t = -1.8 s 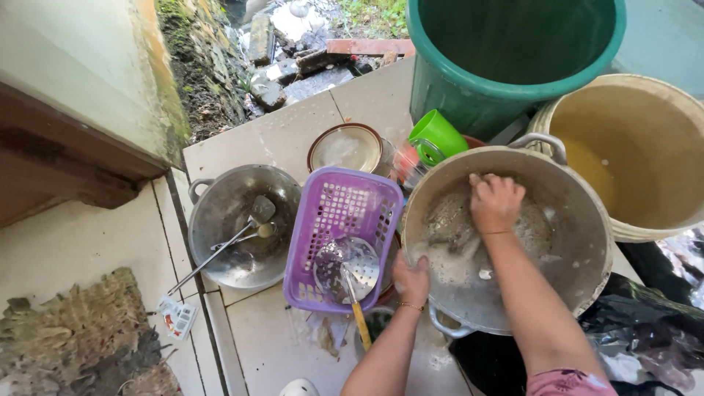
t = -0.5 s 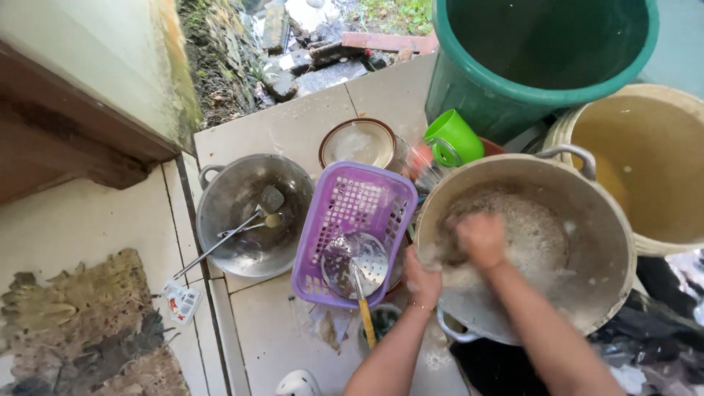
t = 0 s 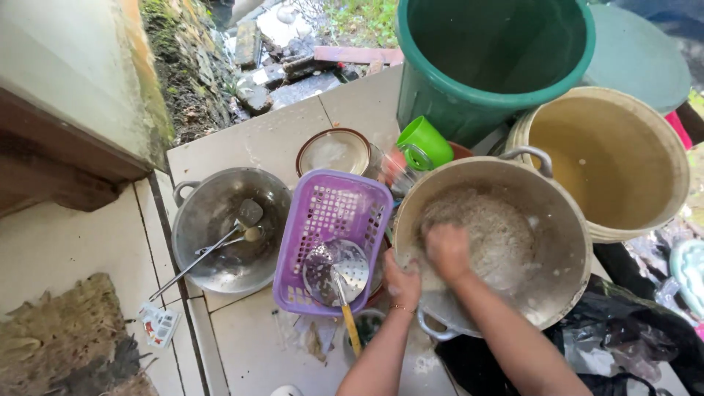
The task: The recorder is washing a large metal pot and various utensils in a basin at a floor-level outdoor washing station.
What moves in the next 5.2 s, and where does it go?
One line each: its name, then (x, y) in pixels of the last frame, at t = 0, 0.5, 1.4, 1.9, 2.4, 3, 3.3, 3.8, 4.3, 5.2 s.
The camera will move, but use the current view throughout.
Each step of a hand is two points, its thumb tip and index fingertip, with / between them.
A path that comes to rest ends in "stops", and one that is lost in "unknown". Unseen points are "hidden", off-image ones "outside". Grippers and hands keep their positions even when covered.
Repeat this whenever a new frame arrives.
large metal pot with two handles: (492, 246) (492, 249) (493, 247) (497, 248) (496, 251) (490, 245) (485, 246) (490, 244) (462, 224) (452, 226)
steel wool scourer: (431, 234) (481, 194) (425, 222) (448, 202) (452, 267) (468, 277) (468, 277) (468, 277) (487, 220) (516, 214)
left hand: (416, 263)/(395, 249) (416, 262)/(394, 249) (415, 264)/(393, 251) (416, 261)/(394, 250) (422, 266)/(389, 244) (449, 244)/(445, 229) (432, 195)/(427, 192) (448, 183)/(438, 166) (381, 201)/(375, 191) (368, 247)/(360, 241)
right hand: (430, 236)/(429, 236) (462, 206)/(460, 203) (443, 201)/(450, 209) (443, 212)/(437, 204) (458, 275)/(452, 258) (542, 175)/(522, 178) (629, 148)/(612, 150) (464, 226)/(453, 211) (488, 234)/(484, 212) (508, 220)/(521, 210)

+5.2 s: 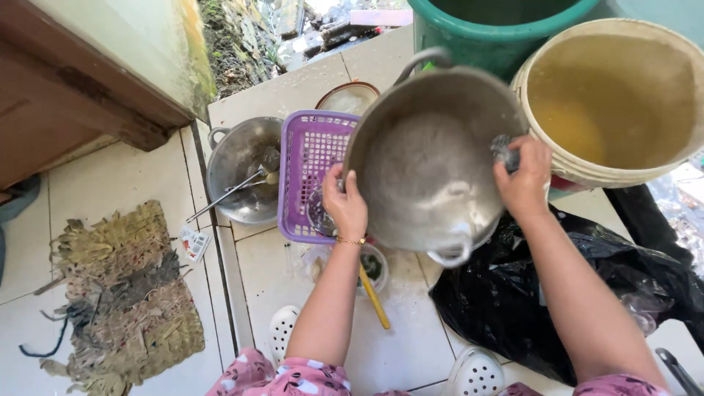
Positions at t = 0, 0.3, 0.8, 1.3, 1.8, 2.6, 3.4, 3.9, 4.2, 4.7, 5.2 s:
large metal pot with two handles: (436, 161) (443, 187) (457, 192) (450, 196) (453, 197) (454, 201) (453, 197) (450, 201) (452, 198) (446, 198) (446, 201)
steel wool scourer: (505, 153) (483, 179) (399, 209) (421, 185) (406, 178) (398, 190) (396, 195) (424, 169) (428, 169) (425, 176) (412, 180)
left hand: (351, 173)/(345, 167) (366, 191)/(361, 188) (385, 197)/(381, 195) (381, 198)/(377, 192) (380, 193)/(379, 190) (375, 192)/(379, 198) (373, 189)/(380, 196) (380, 198)/(378, 192) stops
right hand: (499, 161)/(511, 150) (477, 187)/(485, 172) (401, 212)/(402, 201) (422, 185)/(422, 185) (401, 173)/(401, 172) (391, 187)/(393, 187) (391, 196)/(394, 193) (423, 161)/(424, 167) (426, 161)/(427, 166) (427, 175)/(425, 174) (411, 179)/(409, 177)

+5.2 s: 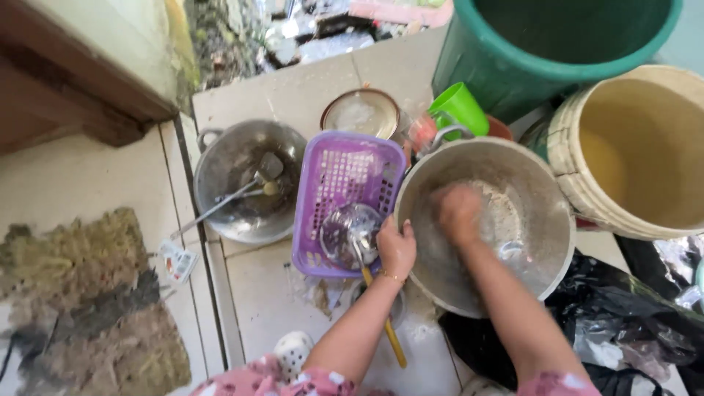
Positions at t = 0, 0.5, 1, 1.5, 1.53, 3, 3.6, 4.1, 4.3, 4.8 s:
steel wool scourer: (443, 202) (432, 204) (442, 201) (446, 204) (447, 206) (452, 189) (448, 192) (466, 188) (463, 187) (475, 189)
right hand: (441, 200)/(439, 198) (428, 203)/(427, 202) (442, 203)/(439, 196) (444, 217)/(429, 200) (445, 215)/(431, 200) (468, 192)/(456, 173) (437, 199)/(432, 182) (463, 197)/(447, 180) (457, 198)/(449, 178) (467, 180)/(462, 195)

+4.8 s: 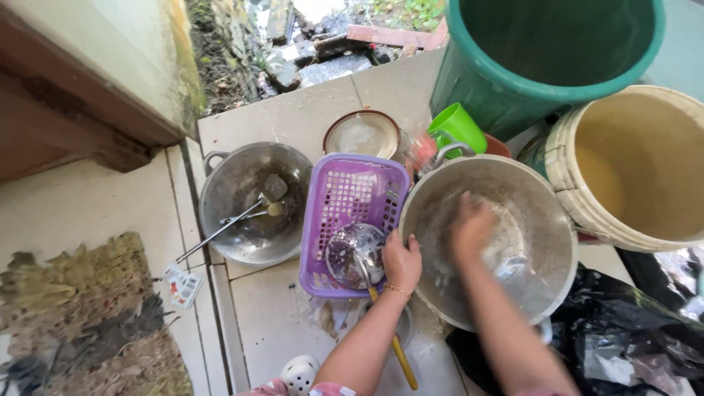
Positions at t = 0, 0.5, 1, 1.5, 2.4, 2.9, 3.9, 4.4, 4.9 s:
steel wool scourer: (472, 207) (457, 211) (466, 207) (449, 206) (477, 190) (464, 206) (426, 235) (427, 234) (440, 210)
right hand: (465, 198)/(460, 212) (455, 216)/(445, 200) (457, 209)/(460, 189) (440, 217)/(430, 197) (462, 204)/(449, 186) (446, 209)/(443, 206) (419, 237)/(419, 233) (417, 232)/(420, 230) (438, 203)/(440, 203)

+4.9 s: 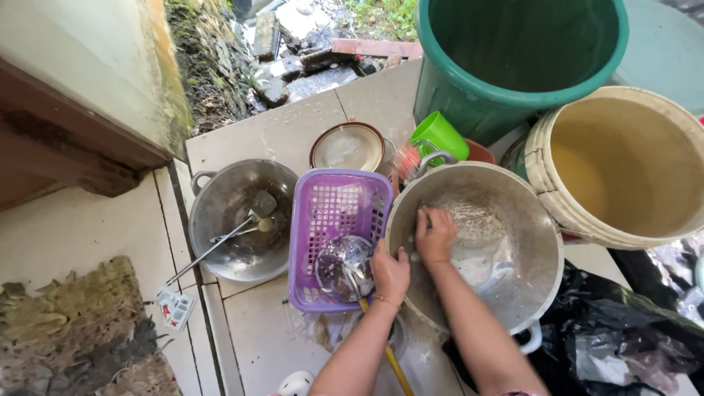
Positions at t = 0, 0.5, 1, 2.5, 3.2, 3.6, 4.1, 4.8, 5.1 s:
large metal pot with two handles: (474, 250) (472, 248) (472, 245) (473, 250) (487, 252) (486, 265) (494, 262) (484, 261) (483, 263)
steel wool scourer: (427, 218) (443, 208) (415, 247) (414, 260) (509, 228) (529, 256) (506, 245) (466, 211) (465, 213)
left hand: (403, 247)/(393, 240) (401, 248)/(391, 242) (397, 239)/(390, 241) (390, 237)/(393, 240) (407, 267)/(405, 257) (407, 245)/(406, 239) (410, 259)/(400, 251) (403, 247)/(399, 246) (402, 247)/(400, 243)
right hand: (424, 211)/(427, 211) (446, 201)/(447, 205) (409, 257)/(412, 256) (405, 264)/(407, 263) (515, 204)/(513, 207) (533, 227)/(531, 230) (496, 243)/(501, 243) (447, 225)/(452, 229) (449, 219)/(453, 223)

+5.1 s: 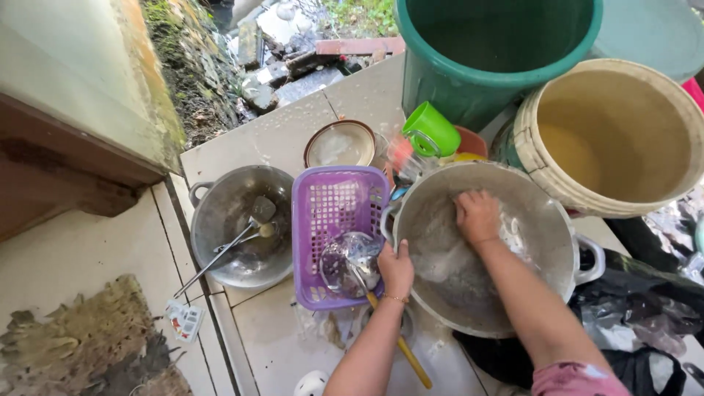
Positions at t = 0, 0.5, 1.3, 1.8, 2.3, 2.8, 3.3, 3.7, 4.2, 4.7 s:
steel wool scourer: (462, 202) (460, 207) (463, 208) (458, 209) (421, 249) (426, 222) (458, 201) (480, 200) (487, 201) (473, 209)
right hand: (448, 210)/(452, 214) (452, 204)/(454, 207) (453, 212)/(453, 215) (445, 215)/(446, 218) (415, 246)/(417, 245) (425, 221)/(424, 222) (451, 197)/(454, 199) (474, 198)/(476, 201) (482, 199)/(484, 201) (477, 204)/(477, 203)

